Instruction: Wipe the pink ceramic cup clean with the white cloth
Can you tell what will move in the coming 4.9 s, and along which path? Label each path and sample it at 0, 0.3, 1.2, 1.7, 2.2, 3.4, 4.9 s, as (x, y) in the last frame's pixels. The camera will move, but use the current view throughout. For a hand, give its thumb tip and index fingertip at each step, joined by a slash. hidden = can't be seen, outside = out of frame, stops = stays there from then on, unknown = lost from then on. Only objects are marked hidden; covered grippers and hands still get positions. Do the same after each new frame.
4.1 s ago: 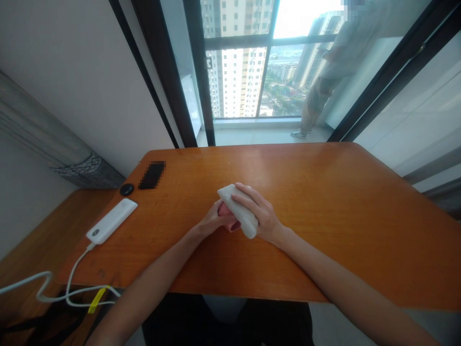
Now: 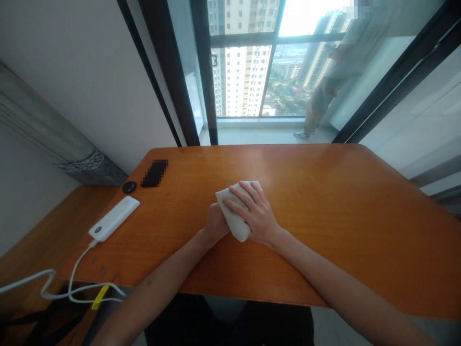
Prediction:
white cloth: (236, 210) (237, 211) (251, 196) (250, 203) hidden (257, 192) (240, 205)
left hand: (241, 211)/(237, 205) (239, 212)/(236, 214) (243, 213)/(239, 197) (243, 213)/(240, 197) (243, 210)/(238, 191) (243, 213)/(241, 196) (241, 211)/(239, 203)
right hand: (235, 217)/(226, 198) (234, 224)/(225, 204) (248, 206)/(242, 186) (249, 210)/(242, 188) unknown

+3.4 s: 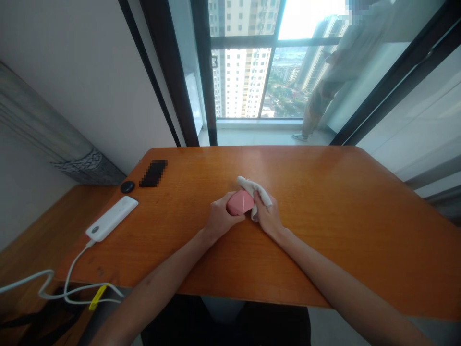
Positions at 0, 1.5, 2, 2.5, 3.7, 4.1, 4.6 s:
white cloth: (256, 193) (239, 206) (235, 212) (251, 195) (250, 201) (241, 205) (256, 188)
left hand: (242, 213)/(240, 197) (240, 211)/(238, 204) (242, 207)/(236, 198) (241, 213)/(238, 198) (246, 212)/(240, 195) (244, 212)/(240, 209) (242, 213)/(238, 196)
right hand: (251, 199)/(242, 183) (234, 218)/(223, 199) (230, 226)/(214, 208) (245, 201)/(237, 185) (246, 204)/(239, 187) (237, 212)/(226, 195) (254, 185)/(248, 185)

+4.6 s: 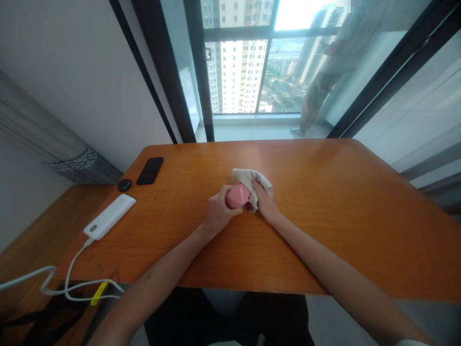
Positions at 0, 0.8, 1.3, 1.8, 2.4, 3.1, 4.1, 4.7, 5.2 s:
pink ceramic cup: (238, 196) (239, 182) (235, 195) (235, 194) (234, 194) (232, 195) (231, 196) (239, 192) (237, 199)
white cloth: (254, 183) (226, 211) (252, 186) (231, 207) (252, 189) (247, 186) (245, 188) (256, 187) (248, 194)
right hand: (251, 179)/(245, 180) (223, 225)/(208, 203) (251, 179)/(243, 179) (226, 221)/(214, 199) (250, 180)/(243, 184) (245, 194)/(240, 174) (243, 193)/(235, 176) (253, 182)/(243, 174) (243, 201)/(232, 184)

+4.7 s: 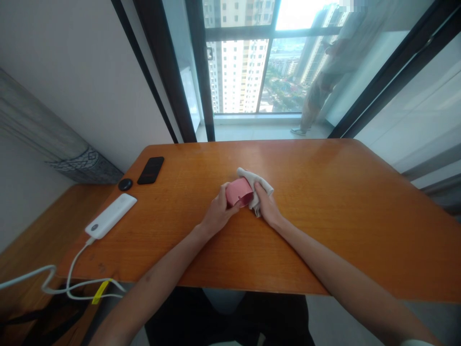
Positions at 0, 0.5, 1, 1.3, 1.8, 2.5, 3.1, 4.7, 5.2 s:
pink ceramic cup: (239, 192) (238, 198) (236, 202) (242, 195) (244, 193) (239, 198) (235, 202) hidden (231, 205)
white cloth: (256, 186) (249, 193) (246, 195) (255, 184) (259, 184) (242, 200) (243, 194) (238, 206) (240, 198)
left hand: (241, 202)/(233, 185) (245, 208)/(240, 190) (244, 208)/(238, 199) (247, 207)/(240, 189) (248, 206)/(240, 186) (241, 209)/(235, 205) (245, 209)/(238, 198) unknown
right hand: (253, 181)/(244, 174) (243, 201)/(233, 184) (245, 202)/(230, 188) (256, 180)/(246, 174) (263, 174)/(254, 180) (237, 214)/(227, 193) (241, 202)/(231, 183) (233, 223)/(220, 199) (240, 207)/(229, 185)

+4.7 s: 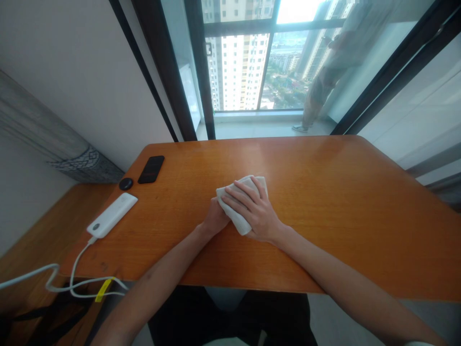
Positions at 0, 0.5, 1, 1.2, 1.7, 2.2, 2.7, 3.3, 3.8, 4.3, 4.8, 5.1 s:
pink ceramic cup: hidden (232, 203) (242, 196) (244, 193) (241, 196) (242, 195) (244, 193) (228, 178) (223, 176) (231, 180) (236, 182) (236, 181)
white cloth: (239, 205) (241, 197) (253, 185) (259, 184) (255, 184) (241, 200) (259, 185) (249, 187) (228, 221) (249, 198) stops
right hand: (235, 222)/(221, 198) (241, 206)/(230, 184) (256, 182)/(245, 176) (263, 173)/(254, 179) (254, 188)/(246, 176) (237, 214)/(226, 191) (263, 175)/(253, 179) (247, 187)/(240, 184) (234, 215)/(224, 215) (258, 184)/(248, 184) (257, 183)/(252, 182) (254, 184)/(248, 180)

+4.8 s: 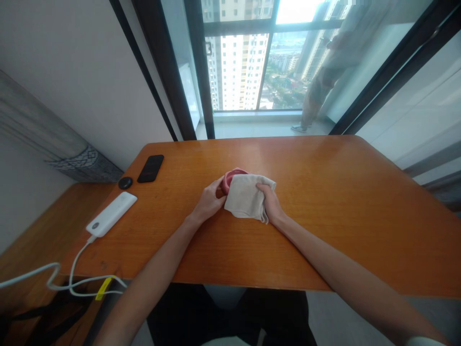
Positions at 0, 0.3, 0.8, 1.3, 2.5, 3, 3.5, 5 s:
pink ceramic cup: (235, 181) (235, 180) (237, 184) (237, 184) (237, 184) (237, 184) (215, 171) (186, 156)
white cloth: (249, 197) (245, 197) (238, 225) (241, 233) (245, 233) stops
left hand: (230, 195)/(229, 177) (228, 194)/(228, 178) (228, 194)/(228, 177) (224, 195)/(227, 177) (220, 190)/(215, 176) (223, 189)/(225, 176) (212, 177)/(214, 177) (200, 183)/(196, 170)
right hand: (256, 182)/(251, 181) (253, 183)/(247, 179) (243, 210)/(239, 207) (248, 215)/(240, 216) (264, 182)/(264, 169) (264, 182)/(265, 170) unknown

